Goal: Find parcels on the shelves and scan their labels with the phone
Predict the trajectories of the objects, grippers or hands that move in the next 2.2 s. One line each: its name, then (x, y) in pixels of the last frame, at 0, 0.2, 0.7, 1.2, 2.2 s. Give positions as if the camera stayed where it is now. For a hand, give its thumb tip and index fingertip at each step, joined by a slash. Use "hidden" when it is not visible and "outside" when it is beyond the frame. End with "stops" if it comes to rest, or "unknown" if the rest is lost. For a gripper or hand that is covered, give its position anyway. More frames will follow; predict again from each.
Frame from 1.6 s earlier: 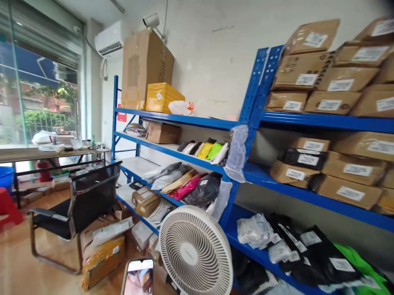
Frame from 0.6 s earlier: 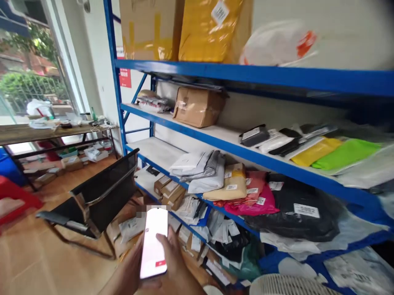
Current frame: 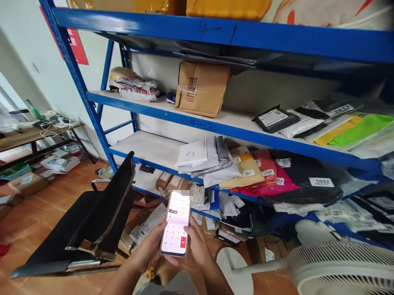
smartphone: (176, 224) (172, 222) (169, 224) (171, 231) (170, 227)
left hand: (170, 221)/(173, 206) (163, 228)/(168, 206) (161, 232)/(169, 208) (153, 250)/(171, 213) (152, 248)/(170, 210)
right hand: (184, 227)/(179, 214) (178, 227)/(175, 214) (167, 242)/(172, 215) (176, 248)/(173, 220) (176, 228)/(173, 219)

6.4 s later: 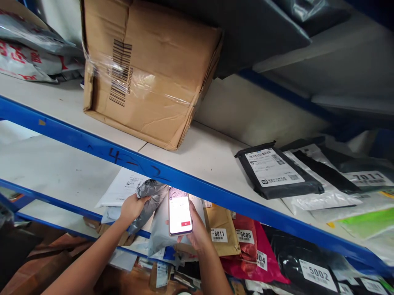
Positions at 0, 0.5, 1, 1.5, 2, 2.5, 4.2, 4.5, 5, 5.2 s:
smartphone: (180, 211) (181, 210) (182, 211) (183, 215) (180, 226) (178, 233) hidden (202, 266) (193, 263) (184, 259)
dark gray plastic parcel: (148, 202) (148, 201) (148, 202) (148, 201) (149, 201) (148, 200) (149, 202) (167, 206) (171, 209) (171, 209)
light gray plastic mailer: (111, 215) (111, 215) (111, 215) (111, 215) (111, 215) (111, 215) (111, 215) (111, 215) (160, 200) (148, 200)
left hand: (147, 194)/(145, 198) (147, 194)/(145, 197) (146, 194)/(145, 197) (147, 194)/(145, 198) (147, 194)/(145, 195) (147, 194)/(144, 195) (147, 197)/(149, 197) (159, 213)/(159, 207) (152, 217)/(156, 203) (143, 206)/(148, 199)
right hand: (189, 202)/(180, 199) (189, 202)/(180, 197) (190, 203)/(183, 197) (192, 209)/(185, 198) (181, 240)/(187, 211) (176, 241)/(186, 218) unknown

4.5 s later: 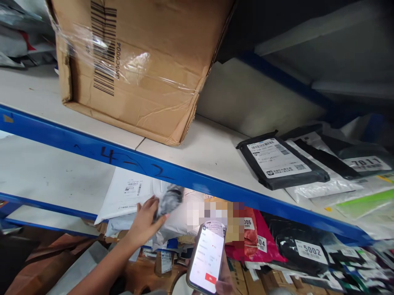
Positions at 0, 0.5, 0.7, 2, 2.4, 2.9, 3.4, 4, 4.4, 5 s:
smartphone: (207, 256) (199, 255) (191, 252) (152, 214) (151, 214) (153, 223) (168, 229) (179, 233) stops
light gray plastic mailer: (122, 222) (158, 199) (144, 200) (111, 186) (111, 186) (114, 186) (118, 186) (117, 187) (118, 187) (123, 187)
left hand: (160, 209)/(160, 204) (153, 213)/(156, 199) (143, 204)/(148, 196) (115, 191)/(115, 201) (114, 191)/(114, 201) (115, 192)/(113, 202) (116, 192)/(117, 201) (117, 193)/(121, 200) (119, 193)/(121, 202) (121, 193)/(126, 197)
right hand: (215, 278)/(213, 236) (212, 270)/(202, 232) (200, 271)/(190, 233) (154, 210)/(157, 201) (154, 210)/(156, 202) (151, 248)/(158, 208) (166, 250)/(175, 211) (176, 249)/(187, 216) stops

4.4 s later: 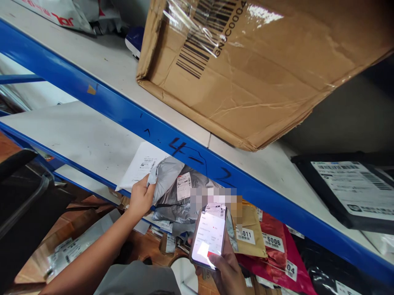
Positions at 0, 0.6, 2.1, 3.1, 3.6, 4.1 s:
smartphone: (209, 237) (210, 235) hidden hidden hidden outside
dark gray plastic parcel: (183, 199) (183, 199) (206, 200) hidden hidden outside
light gray plastic mailer: (164, 176) (165, 176) (185, 198) stops
left hand: (154, 179)/(155, 187) (156, 179)/(158, 183) (205, 219)/(200, 190) unknown

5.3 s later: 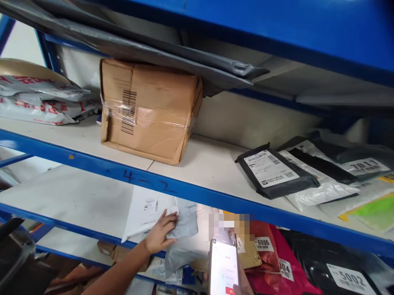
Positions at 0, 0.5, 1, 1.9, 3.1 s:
smartphone: hidden (191, 253) (149, 246) (149, 243) (159, 251)
white flat mailer: (148, 210) (142, 204) (134, 199) (135, 198) (137, 200)
left hand: (173, 233)/(175, 227) (144, 215)/(145, 200) (135, 211)/(133, 201) stops

